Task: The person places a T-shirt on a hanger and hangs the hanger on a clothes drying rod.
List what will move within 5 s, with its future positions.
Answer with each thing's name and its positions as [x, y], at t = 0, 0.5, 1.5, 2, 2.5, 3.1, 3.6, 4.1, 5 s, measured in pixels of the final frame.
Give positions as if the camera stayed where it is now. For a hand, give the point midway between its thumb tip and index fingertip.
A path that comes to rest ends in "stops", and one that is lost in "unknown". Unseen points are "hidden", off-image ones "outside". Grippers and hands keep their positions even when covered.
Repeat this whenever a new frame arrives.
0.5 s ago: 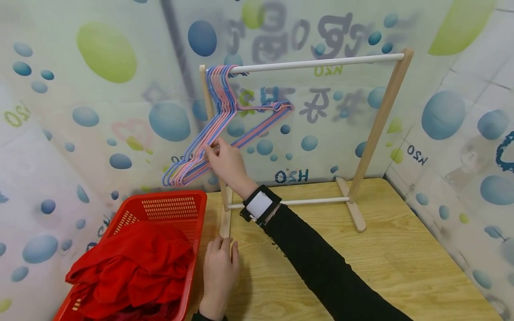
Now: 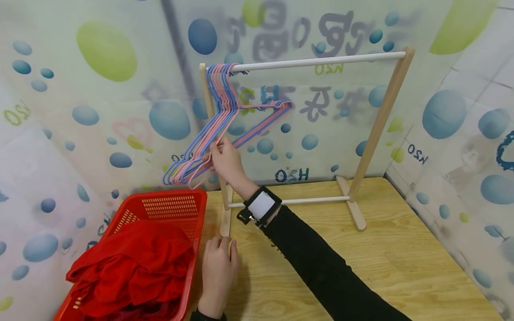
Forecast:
pink clothes hanger: [240, 111] [243, 111] [256, 111] [278, 147] [293, 175] [305, 198] [308, 201] [305, 202] [303, 204]
left hand: [239, 241] [240, 242] [238, 240] [237, 240] [237, 240] [236, 240] [227, 242] [220, 243] [184, 257]
right hand: [217, 144] [222, 139] [238, 142] [268, 176] [290, 197] [308, 219] [316, 230] [319, 234] [322, 237]

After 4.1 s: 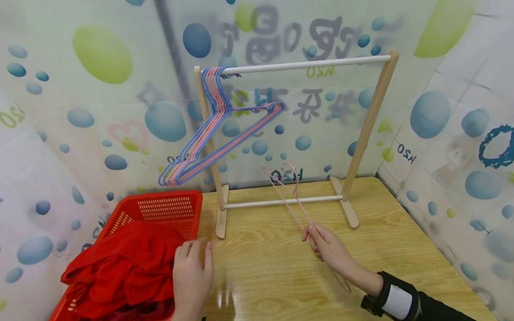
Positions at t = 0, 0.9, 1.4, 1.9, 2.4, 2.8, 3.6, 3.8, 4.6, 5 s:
pink clothes hanger: [298, 201] [296, 202] [299, 201] [298, 202] [297, 203] [298, 204] [298, 206] [299, 206] [312, 201] [312, 199]
bright red T-shirt: [129, 265] [129, 265] [129, 265] [129, 265] [129, 265] [139, 256] [148, 248] [156, 238] [228, 214] [253, 231]
left hand: [216, 242] [180, 256] [152, 259] [126, 243] [121, 249] [126, 261] [129, 242] [134, 230] [202, 208] [237, 216]
right hand: [312, 232] [315, 234] [320, 233] [321, 235] [321, 237] [321, 238] [321, 240] [322, 240] [332, 236] [333, 234]

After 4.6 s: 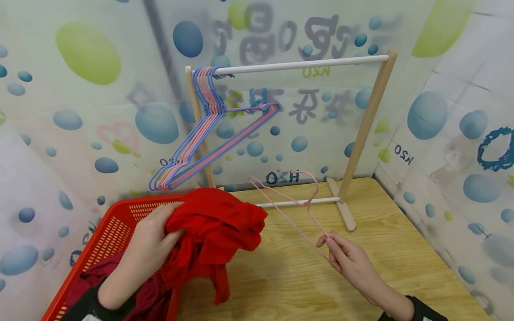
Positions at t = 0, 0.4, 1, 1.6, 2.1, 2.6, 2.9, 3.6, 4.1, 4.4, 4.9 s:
pink clothes hanger: [308, 205] [309, 203] [309, 204] [307, 206] [308, 206] [312, 204] [316, 206] [331, 204] [338, 207] [340, 208] [351, 203]
bright red T-shirt: [214, 232] [244, 245] [237, 262] [237, 266] [233, 266] [230, 264] [228, 263] [226, 258] [221, 259] [220, 258] [223, 248]
left hand: [193, 214] [230, 222] [238, 238] [238, 249] [223, 237] unknown
right hand: [329, 241] [330, 239] [329, 242] [327, 243] [328, 243] [335, 237] [339, 235] [354, 232] [361, 234] [364, 234] [372, 231]

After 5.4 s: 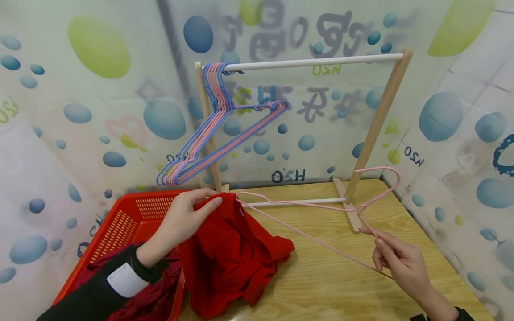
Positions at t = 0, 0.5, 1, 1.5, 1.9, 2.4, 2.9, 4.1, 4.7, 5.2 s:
pink clothes hanger: [357, 210] [350, 212] [348, 215] [338, 216] [332, 218] [326, 218] [319, 219] [306, 222] [298, 225] [293, 225]
bright red T-shirt: [230, 254] [230, 256] [231, 257] [232, 260] [231, 262] [232, 265] [233, 267] [236, 267] stops
left hand: [229, 199] [227, 200] [230, 206] [232, 211] [235, 215] [240, 223] [245, 227] [253, 231] [257, 233] [260, 232]
right hand: [379, 236] [373, 238] [369, 238] [361, 238] [355, 238] [350, 238] [346, 238] [338, 240] [333, 241] [330, 242]

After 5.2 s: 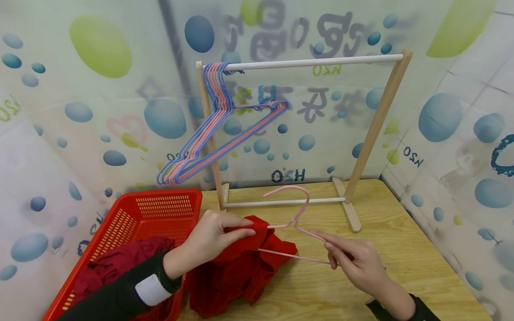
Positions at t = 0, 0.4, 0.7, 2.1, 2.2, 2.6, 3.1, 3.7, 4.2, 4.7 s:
pink clothes hanger: [293, 224] [289, 224] [286, 223] [245, 174] [241, 171] [228, 160] [224, 160] [227, 172] [236, 186] [242, 189]
bright red T-shirt: [238, 265] [238, 265] [239, 265] [239, 249] [238, 247] [252, 237] [265, 233] [270, 237] [269, 246] [268, 249]
left hand: [260, 231] [263, 231] [264, 230] [234, 193] [231, 191] [221, 184] [218, 186] [219, 195] [226, 204] [232, 205]
right hand: [329, 241] [324, 242] [321, 241] [295, 239] [298, 235] [325, 205] [359, 182] [369, 184] [354, 197] [344, 206]

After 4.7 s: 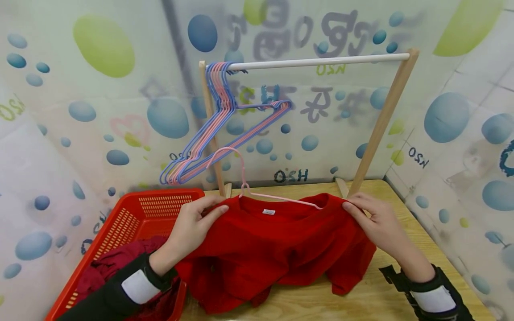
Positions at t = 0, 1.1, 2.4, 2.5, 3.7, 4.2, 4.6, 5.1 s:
pink clothes hanger: [245, 190] [250, 195] [257, 197] [259, 197] [268, 198] [272, 199] [283, 203] [295, 205]
left hand: [235, 206] [239, 209] [246, 212] [247, 212] [256, 212] [259, 213] [265, 218] [227, 233]
right hand: [349, 207] [329, 216] [312, 212] [311, 211] [302, 206] [297, 206] [307, 208] [316, 210]

